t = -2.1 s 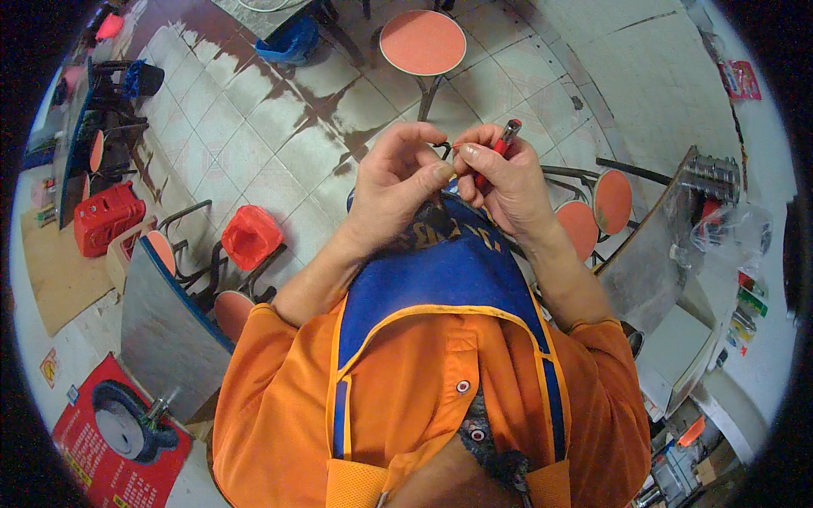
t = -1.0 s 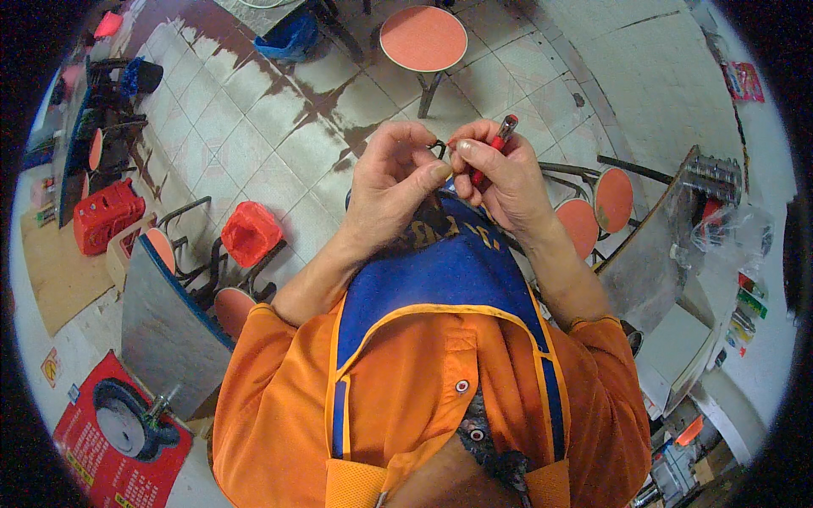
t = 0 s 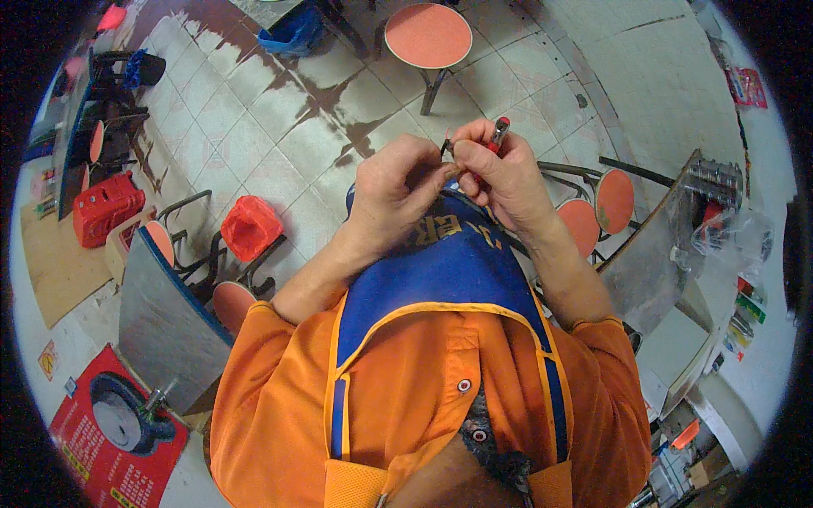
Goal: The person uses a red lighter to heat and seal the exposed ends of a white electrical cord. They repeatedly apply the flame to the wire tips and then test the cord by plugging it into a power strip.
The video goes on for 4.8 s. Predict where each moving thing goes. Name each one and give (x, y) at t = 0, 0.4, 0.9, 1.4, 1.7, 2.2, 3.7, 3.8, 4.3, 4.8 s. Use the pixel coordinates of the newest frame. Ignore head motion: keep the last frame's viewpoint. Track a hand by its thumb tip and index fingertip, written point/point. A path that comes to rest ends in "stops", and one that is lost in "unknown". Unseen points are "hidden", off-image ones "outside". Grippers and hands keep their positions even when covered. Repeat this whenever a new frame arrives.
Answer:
red lighter: (495, 141) (500, 144) (490, 150) (487, 161) (491, 166) (502, 158) (500, 149) (501, 146) (458, 159) (450, 154)
short black wire: (446, 147) (451, 156) (445, 178) (439, 171) (438, 170) (447, 154) (436, 149) (431, 147) (424, 143) (421, 141)
left hand: (448, 169)/(435, 164) (448, 170)/(440, 159) (444, 165)/(445, 162) (421, 151)/(427, 152) (417, 145)/(426, 150) (441, 165)/(444, 161) (443, 169)/(434, 136) (440, 165)/(432, 135) (436, 160)/(427, 143) (433, 156)/(427, 147)
right hand: (458, 143)/(455, 148) (462, 149)/(462, 157) (454, 158)/(459, 171) (450, 159)/(447, 172) (454, 165)/(449, 172) (460, 155)/(456, 156) (457, 150)/(454, 141) (461, 144)/(457, 135) (474, 125)/(440, 143) (465, 129)/(430, 144)

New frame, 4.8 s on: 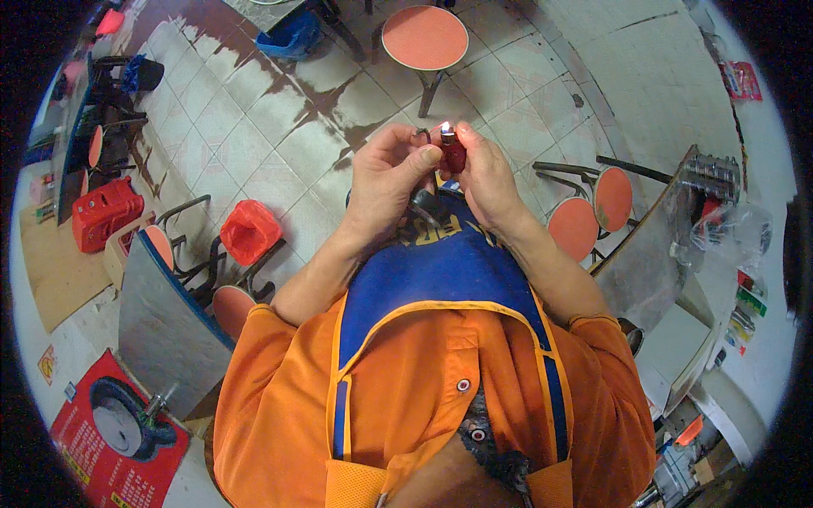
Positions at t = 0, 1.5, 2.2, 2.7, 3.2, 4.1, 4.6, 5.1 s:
red lighter: (452, 150) (451, 146) (513, 135) (486, 150) (479, 160) (525, 150) (509, 144) (505, 128)
short black wire: (424, 136) (428, 133) (424, 132) (429, 136) (439, 146) (435, 142) (445, 148) (421, 126)
roll of black tape: (426, 210) (424, 205) (422, 207) (422, 213) (415, 224) (422, 220) (416, 227) (410, 212)
left hand: (437, 151)/(430, 143) (436, 145)/(431, 135) (433, 149)/(426, 143) (437, 152)/(432, 146) (438, 162)/(436, 158) (438, 158)/(432, 153) (445, 164)/(440, 163) (425, 138)/(422, 143)
right hand: (466, 125)/(432, 140) (462, 121)/(433, 133) (474, 129)/(487, 102) (453, 147)/(454, 109) (459, 149)/(458, 142) (479, 146)/(475, 117) (465, 146)/(466, 144) (461, 129)/(455, 97)

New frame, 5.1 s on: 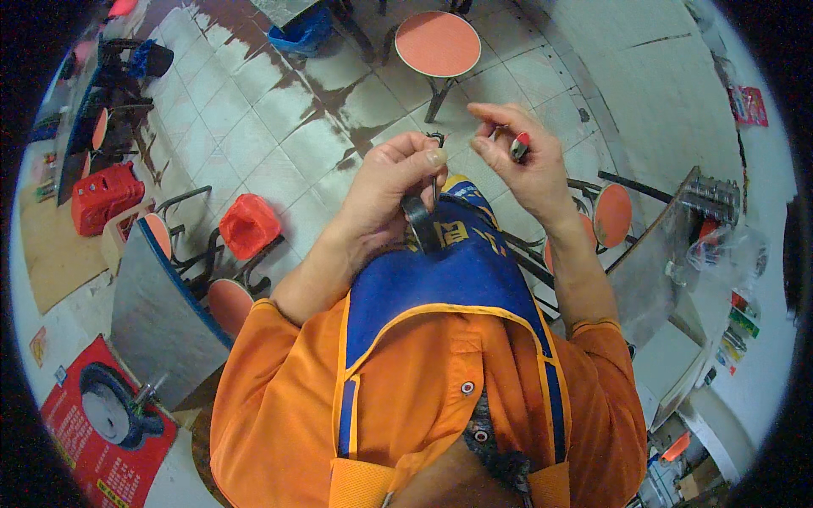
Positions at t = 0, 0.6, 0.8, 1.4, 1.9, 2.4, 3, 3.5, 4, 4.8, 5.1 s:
red lighter: (520, 147) (509, 163) (512, 165) (548, 156) (529, 170) (480, 121) (282, 96) (237, 21) outside outside outside
short black wire: (438, 140) (452, 149) (453, 155) (439, 153) (472, 148) (434, 146) (250, 106) (207, 38) outside outside outside
roll of black tape: (422, 225) (430, 232) (431, 233) (423, 222) (454, 219) hidden hidden (214, 29) (159, 29) outside outside
left hand: (441, 152)/(438, 157) (454, 168)/(449, 154) (456, 177)/(452, 146) (444, 168)/(438, 143) (477, 168)/(475, 146) (439, 162)/(437, 139) (254, 120)/(257, 104) (203, 56)/(208, 44) (179, 7)/(187, 1) outside outside
right hand: (477, 146)/(473, 113) (470, 155)/(472, 145) (472, 156)/(475, 150) (498, 146)/(499, 127) (506, 149)/(509, 147) (457, 144)/(453, 144) (270, 101)/(260, 93) (222, 41)/(228, 44) outside outside unknown

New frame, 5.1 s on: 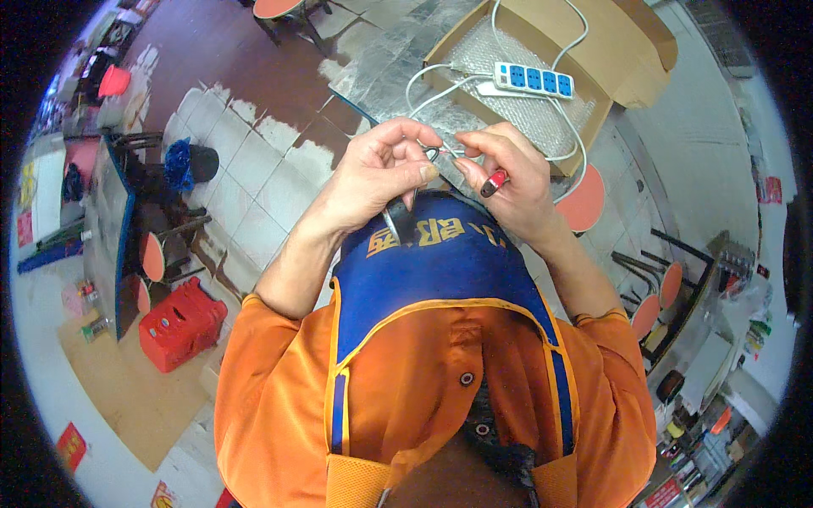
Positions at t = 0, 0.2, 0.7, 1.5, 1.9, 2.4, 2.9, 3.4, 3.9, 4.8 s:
red lighter: (494, 182) (501, 181) (514, 156) (474, 186) (495, 184) (499, 178) (493, 179) (512, 161) (503, 160) (496, 161)
short black wire: (433, 152) (442, 158) (456, 175) (428, 161) (445, 175) (434, 164) (430, 177) (433, 152) (439, 157) (441, 171)
roll of black tape: (400, 222) (407, 226) (412, 232) (415, 205) (411, 212) (415, 216) (409, 215) (397, 207) (421, 214) (406, 224)
left hand: (434, 169)/(437, 143) (442, 174)/(447, 153) (457, 196)/(463, 170) (422, 152)/(414, 134) (424, 159)/(419, 149) (422, 160)/(425, 146) (408, 153)/(413, 155) (391, 148)/(391, 134) (436, 170)/(439, 165) (434, 178)/(436, 169)
right hand: (461, 166)/(464, 139) (471, 168)/(473, 152) (478, 173)/(485, 183) (437, 195)/(435, 189) (457, 190)/(452, 195) (460, 181)/(454, 184) (455, 185)/(450, 185) (471, 157)/(463, 150) (457, 161)/(448, 156) (454, 169)/(451, 170)

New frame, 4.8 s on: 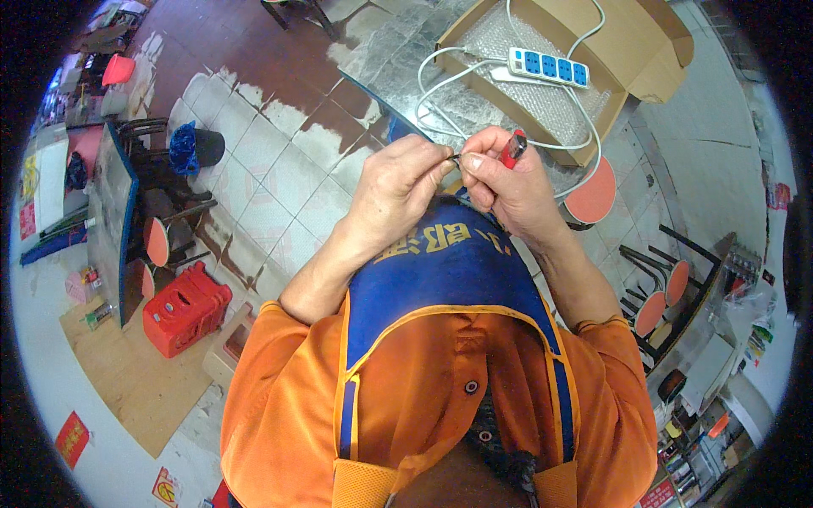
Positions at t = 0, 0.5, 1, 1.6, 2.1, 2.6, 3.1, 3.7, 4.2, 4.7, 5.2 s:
red lighter: (513, 150) (478, 153) (455, 154) (447, 151) (446, 153) stops
short black wire: (453, 159) (421, 142) (424, 157) (427, 164) stops
left hand: (445, 166)/(448, 156) (420, 140)/(438, 138) (424, 145)/(430, 158) (426, 147)/(436, 163) (425, 152)/(439, 168) (430, 151)/(441, 164) (431, 154)/(433, 166) (427, 153)/(429, 162) (430, 152)/(436, 164) (431, 156)/(441, 173) (431, 157)/(441, 173)
right hand: (468, 156)/(464, 157) (473, 142)/(454, 136) (457, 119)/(443, 167) (452, 125)/(443, 164) (452, 128)/(440, 167) (453, 130)/(447, 166) stops

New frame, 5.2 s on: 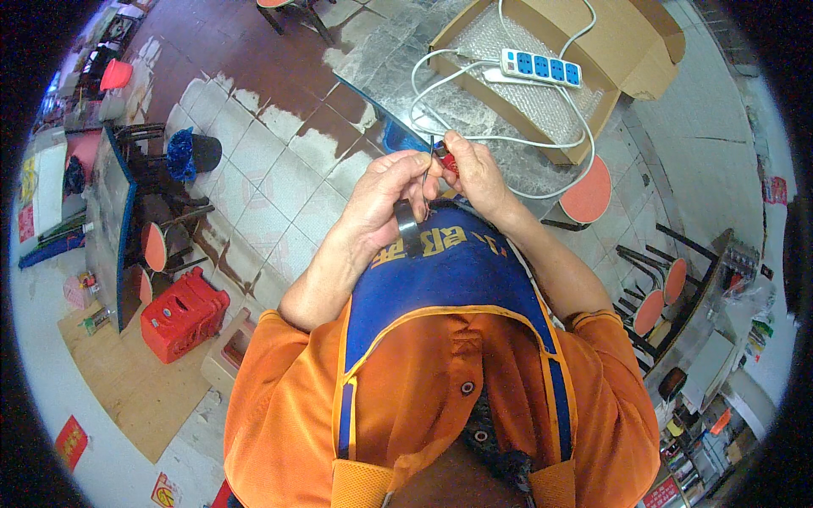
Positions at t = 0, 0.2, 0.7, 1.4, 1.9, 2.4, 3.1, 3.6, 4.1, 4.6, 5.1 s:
red lighter: (446, 157) (445, 157) (473, 152) (445, 186) (492, 146) (471, 147) (487, 143) (481, 147) (472, 156) (457, 165) (468, 154)
short black wire: (426, 170) (425, 170) (419, 162) (422, 190) (386, 192) (411, 159) (430, 164) (432, 164) (424, 160) (426, 176) (428, 181)
roll of black tape: (408, 229) (407, 228) (390, 229) (378, 249) (353, 266) (390, 242) (404, 235) (406, 236) (401, 221) (408, 224) (418, 229)
left hand: (426, 158)/(436, 174) (425, 157)/(435, 174) (413, 163)/(420, 176) (413, 191)/(417, 205) (375, 204)/(383, 213) (400, 181)/(404, 179) (418, 178)/(423, 180) (420, 177)/(428, 182) (418, 174)/(416, 154) (417, 167)/(419, 171) (407, 159)/(411, 163)
right hand: (451, 134)/(443, 169) (451, 134)/(443, 168) (447, 165)/(441, 124) (439, 196)/(439, 182) (473, 155)/(476, 150) (438, 159)/(436, 152) (454, 151)/(443, 153) (454, 151)/(446, 159) (441, 160)/(443, 162) (435, 173)/(432, 168) (433, 163)/(433, 178)

